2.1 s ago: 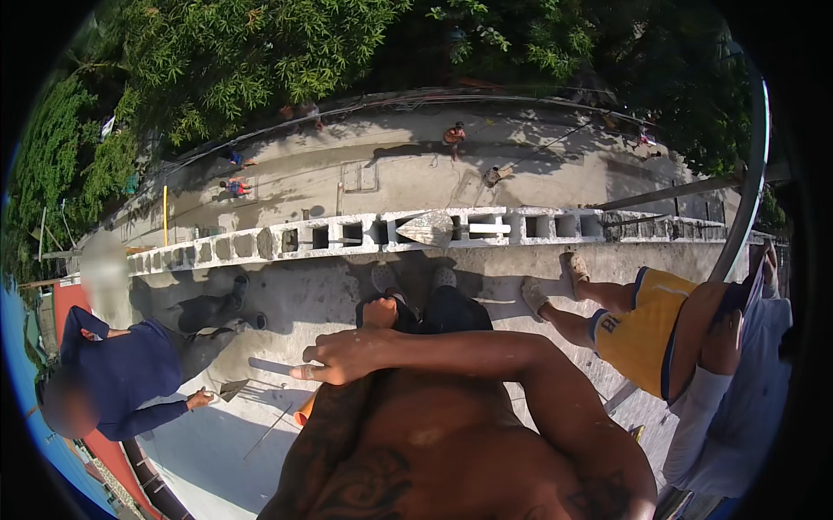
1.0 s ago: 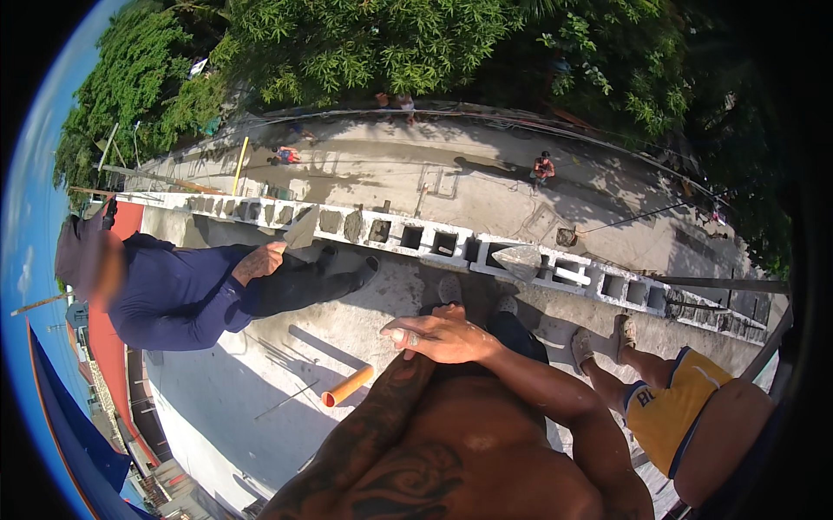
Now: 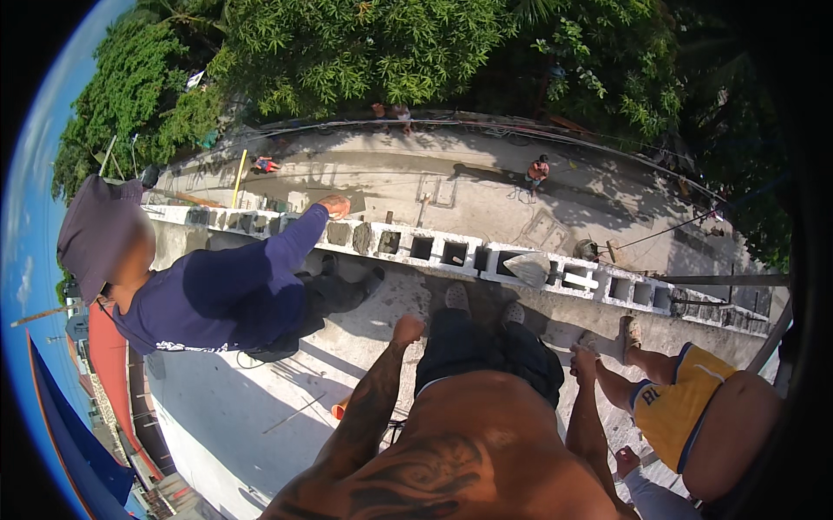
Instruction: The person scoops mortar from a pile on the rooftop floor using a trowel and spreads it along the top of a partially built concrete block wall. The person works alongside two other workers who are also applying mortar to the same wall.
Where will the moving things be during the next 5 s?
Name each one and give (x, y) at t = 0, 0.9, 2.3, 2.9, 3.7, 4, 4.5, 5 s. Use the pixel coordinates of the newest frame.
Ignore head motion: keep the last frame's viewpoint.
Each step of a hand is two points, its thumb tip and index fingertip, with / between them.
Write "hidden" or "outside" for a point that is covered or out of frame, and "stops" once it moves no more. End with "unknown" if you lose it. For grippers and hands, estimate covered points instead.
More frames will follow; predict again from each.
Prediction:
left hand: (422, 324)/(420, 330) (417, 348)/(415, 350) (419, 334)/(420, 341) (411, 335)/(411, 338) (412, 332)/(415, 337) (414, 333)/(416, 339) (410, 329)/(411, 335) (414, 334)/(416, 341)

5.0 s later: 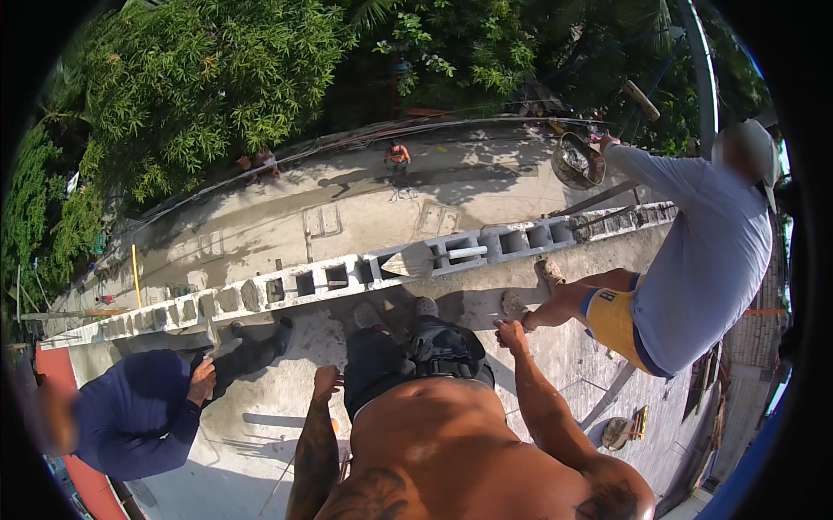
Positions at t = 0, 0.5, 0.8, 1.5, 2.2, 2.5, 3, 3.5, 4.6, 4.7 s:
pointed steel trowel with white handle: (420, 260) (420, 260) (420, 260) (420, 260) (420, 260) (415, 260) (441, 259) (454, 423) (409, 470) (406, 472)
left hand: (334, 367)/(339, 372) (333, 370)/(337, 373) (335, 369)/(338, 374) (331, 363)/(336, 367) (337, 379)/(340, 386) (333, 425)/(338, 430) (315, 431)/(321, 433) (282, 400)/(285, 401) (319, 360)/(313, 364) (319, 359)/(313, 363)
right hand: (494, 322)/(493, 325) (496, 314)/(499, 321) (495, 316)/(497, 323) (496, 324)/(495, 331) (471, 281)/(475, 275) (448, 260)/(447, 253) (462, 283)/(473, 278) (458, 435)/(456, 449) (402, 467)/(384, 472) (396, 470)/(379, 475)

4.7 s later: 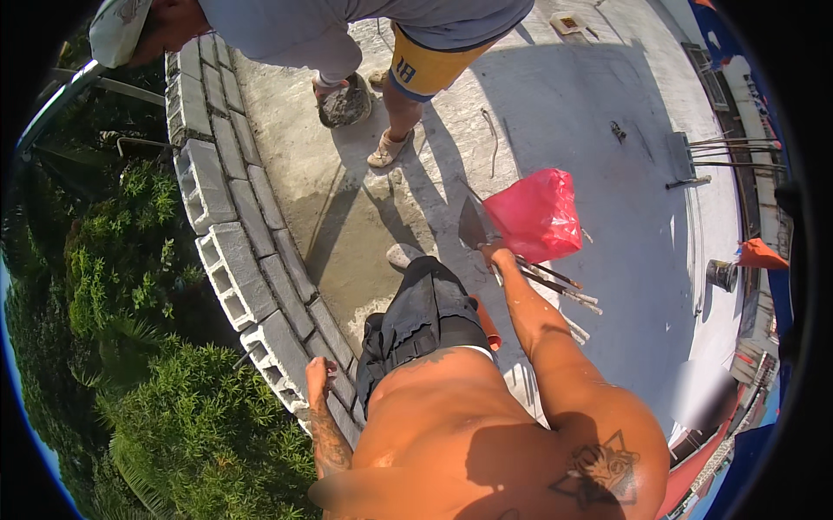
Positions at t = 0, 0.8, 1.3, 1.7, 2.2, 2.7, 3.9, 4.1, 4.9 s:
pointed steel trowel with white handle: (474, 230) (494, 253) (464, 239) (501, 212) (493, 206) (494, 220) (463, 192) (465, 190) (293, 182)
left hand: (322, 358)/(330, 362) (403, 384)/(409, 388) (386, 374)/(394, 372) (428, 368)/(435, 366) (433, 371)/(441, 369) (424, 376)/(429, 372) (446, 384)/(453, 380) (448, 374)/(458, 373) (409, 349)/(421, 346)
right hand: (475, 243)/(485, 262) (510, 259)/(522, 269) (489, 234)/(503, 243) (516, 201)/(529, 204) (511, 195)/(523, 198) (518, 209)/(528, 212) (479, 183)/(495, 191) (480, 178)/(493, 185) (320, 155)/(340, 145)

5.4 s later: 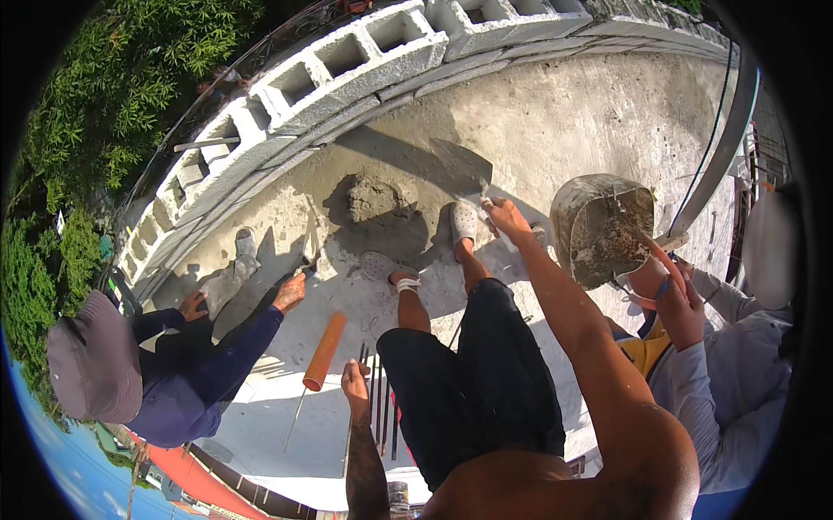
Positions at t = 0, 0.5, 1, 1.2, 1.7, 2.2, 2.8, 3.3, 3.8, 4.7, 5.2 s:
pointed steel trowel with white handle: (469, 175) (411, 206) (432, 191) (460, 177) (414, 190) (414, 185) (398, 176) (414, 192) (514, 43) (514, 16) (539, 4)
left hand: (354, 360)/(365, 368) (424, 303)/(426, 304) (434, 286)/(433, 290) (445, 283)/(442, 283) (451, 279)/(450, 282) (445, 277)/(445, 281) (447, 278)/(446, 277) (436, 293)/(435, 296) (414, 289)/(414, 290) (420, 283)/(422, 287) (433, 274)/(436, 273)
right hand: (483, 202)/(489, 216) (417, 229)/(424, 236) (449, 212)/(457, 215) (471, 191)/(477, 197) (432, 208)/(436, 200) (433, 207)/(440, 211) (416, 185)/(426, 193) (447, 200)/(459, 205) (563, 63)/(578, 69) (543, 69)/(544, 57) (591, 47)/(579, 28)

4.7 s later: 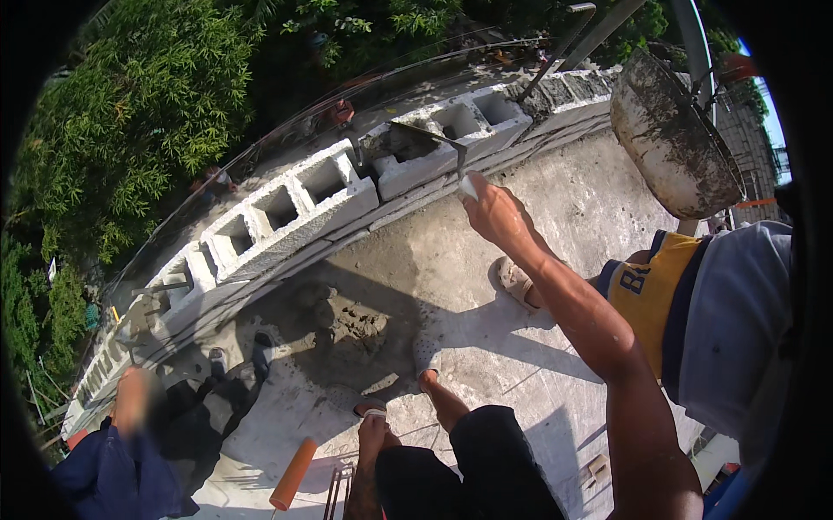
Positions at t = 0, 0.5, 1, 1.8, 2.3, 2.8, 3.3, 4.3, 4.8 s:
pointed steel trowel with white handle: (440, 143) (458, 126) (460, 146) (393, 222) (407, 331) (379, 310) (375, 315) (471, 289) (496, 123)
left hand: (379, 419)/(382, 421) (388, 411)/(392, 410) (395, 422)/(397, 420) (413, 426)/(412, 426) (465, 406)/(462, 406) (444, 398)/(441, 394) (440, 399)/(437, 395) (440, 411)/(438, 411) (395, 419)/(399, 419)
right hand: (472, 200)/(475, 184) (516, 164)/(504, 143) (458, 207)/(468, 198) (398, 300)/(397, 297) (417, 352)/(420, 355) (395, 334)/(404, 332) (387, 333)/(393, 337) (518, 322)/(523, 324) (542, 143)/(544, 135)

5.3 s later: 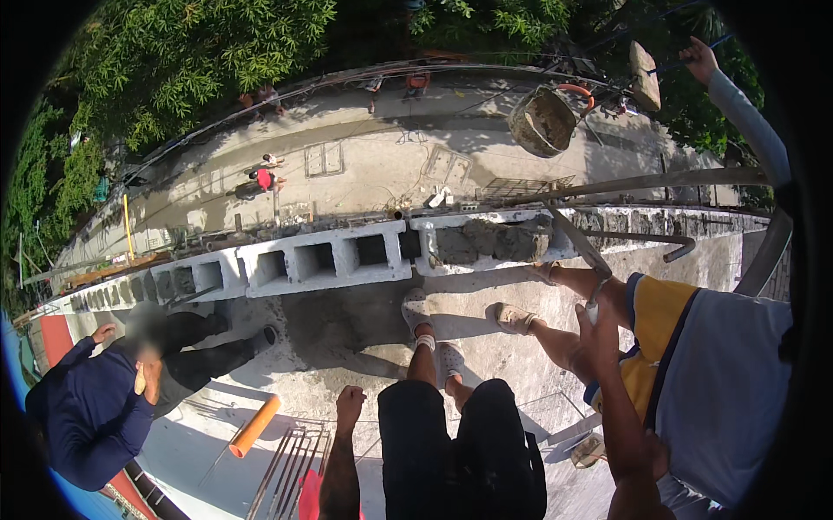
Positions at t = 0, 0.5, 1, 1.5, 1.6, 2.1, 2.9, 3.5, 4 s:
pointed steel trowel with white handle: (583, 247) (574, 258) (556, 264) (542, 259) (565, 279) (483, 264) (555, 266) (464, 313) (363, 260)
left hand: (358, 389)/(361, 390) (369, 378)/(372, 378) (392, 381)/(391, 377) (420, 385)/(420, 381) (424, 389)/(424, 384) (422, 393)/(423, 389) (439, 385)/(438, 381) (449, 391)/(447, 389) (456, 391)/(454, 388)
right hand: (580, 305)/(590, 302) (588, 321)/(595, 311) (582, 305)/(583, 281) (577, 312)/(580, 292) (582, 333)/(588, 320) (501, 298)/(492, 308) (576, 294)/(567, 307) (496, 346)/(499, 342) (389, 277)/(394, 267)

